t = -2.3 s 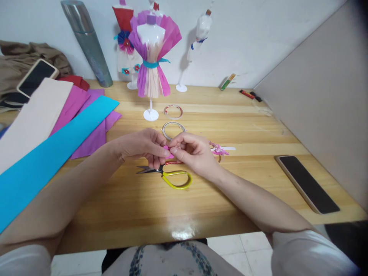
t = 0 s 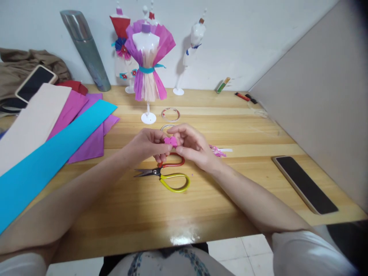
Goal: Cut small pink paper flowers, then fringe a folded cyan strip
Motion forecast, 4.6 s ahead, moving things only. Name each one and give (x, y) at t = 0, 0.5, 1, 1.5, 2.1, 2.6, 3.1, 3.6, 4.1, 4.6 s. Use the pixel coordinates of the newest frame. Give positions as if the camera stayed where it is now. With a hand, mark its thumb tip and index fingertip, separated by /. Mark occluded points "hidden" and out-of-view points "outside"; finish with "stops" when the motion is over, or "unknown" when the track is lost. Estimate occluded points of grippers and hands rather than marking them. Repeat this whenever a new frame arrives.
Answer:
left hand: (176, 151)/(171, 151) (177, 158)/(171, 158) (176, 157)/(169, 159) (171, 147)/(162, 154) (172, 145)/(165, 152) (172, 145)/(167, 151) (171, 144)/(166, 149) (172, 145)/(167, 150) (172, 147)/(166, 152) unknown
right hand: (173, 149)/(168, 135) (173, 149)/(172, 147) (173, 142)/(171, 142) (164, 148)/(172, 146) (171, 145)/(174, 145) (170, 146)/(173, 143) (171, 143)/(175, 143) (172, 143)/(175, 145) (172, 143)/(176, 149) (173, 144)/(176, 149)

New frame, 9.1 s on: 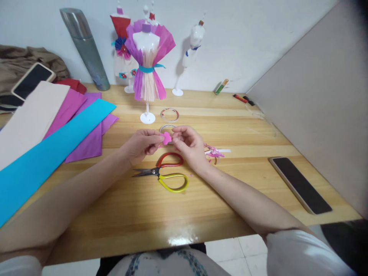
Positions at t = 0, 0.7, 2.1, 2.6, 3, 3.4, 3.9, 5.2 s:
left hand: (168, 140)/(161, 145) (169, 143)/(162, 147) (170, 145)/(162, 150) (167, 144)/(164, 147) (168, 144)/(166, 148) (165, 132)/(163, 144) (168, 145)/(165, 150) (167, 137)/(163, 140)
right hand: (171, 139)/(173, 133) (167, 147)/(170, 140) (168, 146)/(168, 144) (169, 138)/(168, 144) (165, 140)/(169, 145) (166, 140)/(171, 145) (163, 142)/(170, 147) (171, 170)/(156, 163)

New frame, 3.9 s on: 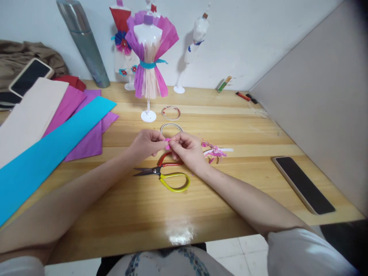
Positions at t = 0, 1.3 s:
small pink paper flower: (168, 144) (168, 133)
left hand: (169, 144)/(166, 149) (169, 135)/(164, 139)
right hand: (165, 141)/(171, 146) (172, 169)/(157, 162)

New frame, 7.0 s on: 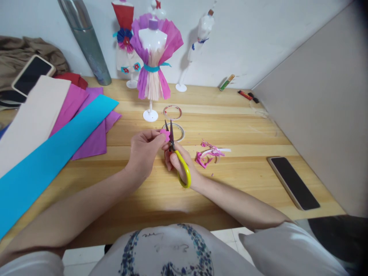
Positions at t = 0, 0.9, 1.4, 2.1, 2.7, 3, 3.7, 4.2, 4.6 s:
small pink paper flower: (165, 136) (165, 135) (164, 131) (166, 133) (173, 143) (173, 145) (176, 139) (172, 139) (165, 130)
scissors with red and yellow handles: (174, 150) (175, 151) (176, 152) (176, 149) (191, 133) (186, 137) (193, 133) (192, 132) (187, 145)
left hand: (168, 136)/(164, 146) (168, 136)/(163, 142) (166, 133)/(163, 137) (170, 133)/(168, 141) (174, 143)/(172, 149) (174, 147)/(171, 152) (183, 142)/(179, 142) (178, 142)/(172, 144) (172, 132)/(167, 135)
right hand: (169, 153)/(162, 151) (169, 154)/(164, 153) (170, 156)/(164, 153) (172, 153)/(166, 150) (174, 144)/(179, 131) (169, 148)/(177, 135) (175, 140)/(183, 128) (178, 137)/(179, 129) (185, 150)/(173, 150)

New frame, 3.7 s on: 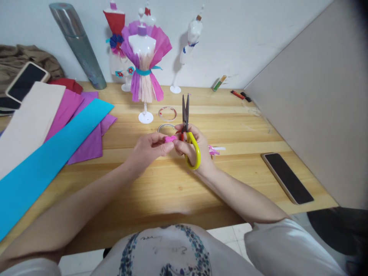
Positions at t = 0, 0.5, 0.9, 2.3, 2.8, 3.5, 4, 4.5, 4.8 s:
small pink paper flower: (170, 140) (165, 139) (158, 131) (158, 135) stops
scissors with red and yellow handles: (186, 133) (185, 132) (179, 145) (175, 149) stops
left hand: (177, 142)/(173, 142) (171, 143)/(166, 145) (164, 133)/(161, 136) (166, 136)/(162, 139) (166, 137)/(162, 139) (168, 134)/(163, 138) (167, 134)/(163, 136) (168, 136)/(164, 140) (168, 137)/(164, 141)
right hand: (169, 141)/(176, 129) (171, 138)/(173, 130) (177, 150)/(167, 150) (169, 155)/(176, 159) (168, 155)/(178, 158) (169, 152)/(177, 157) (170, 152)/(173, 158) (170, 152)/(167, 157) (169, 150)/(167, 157)

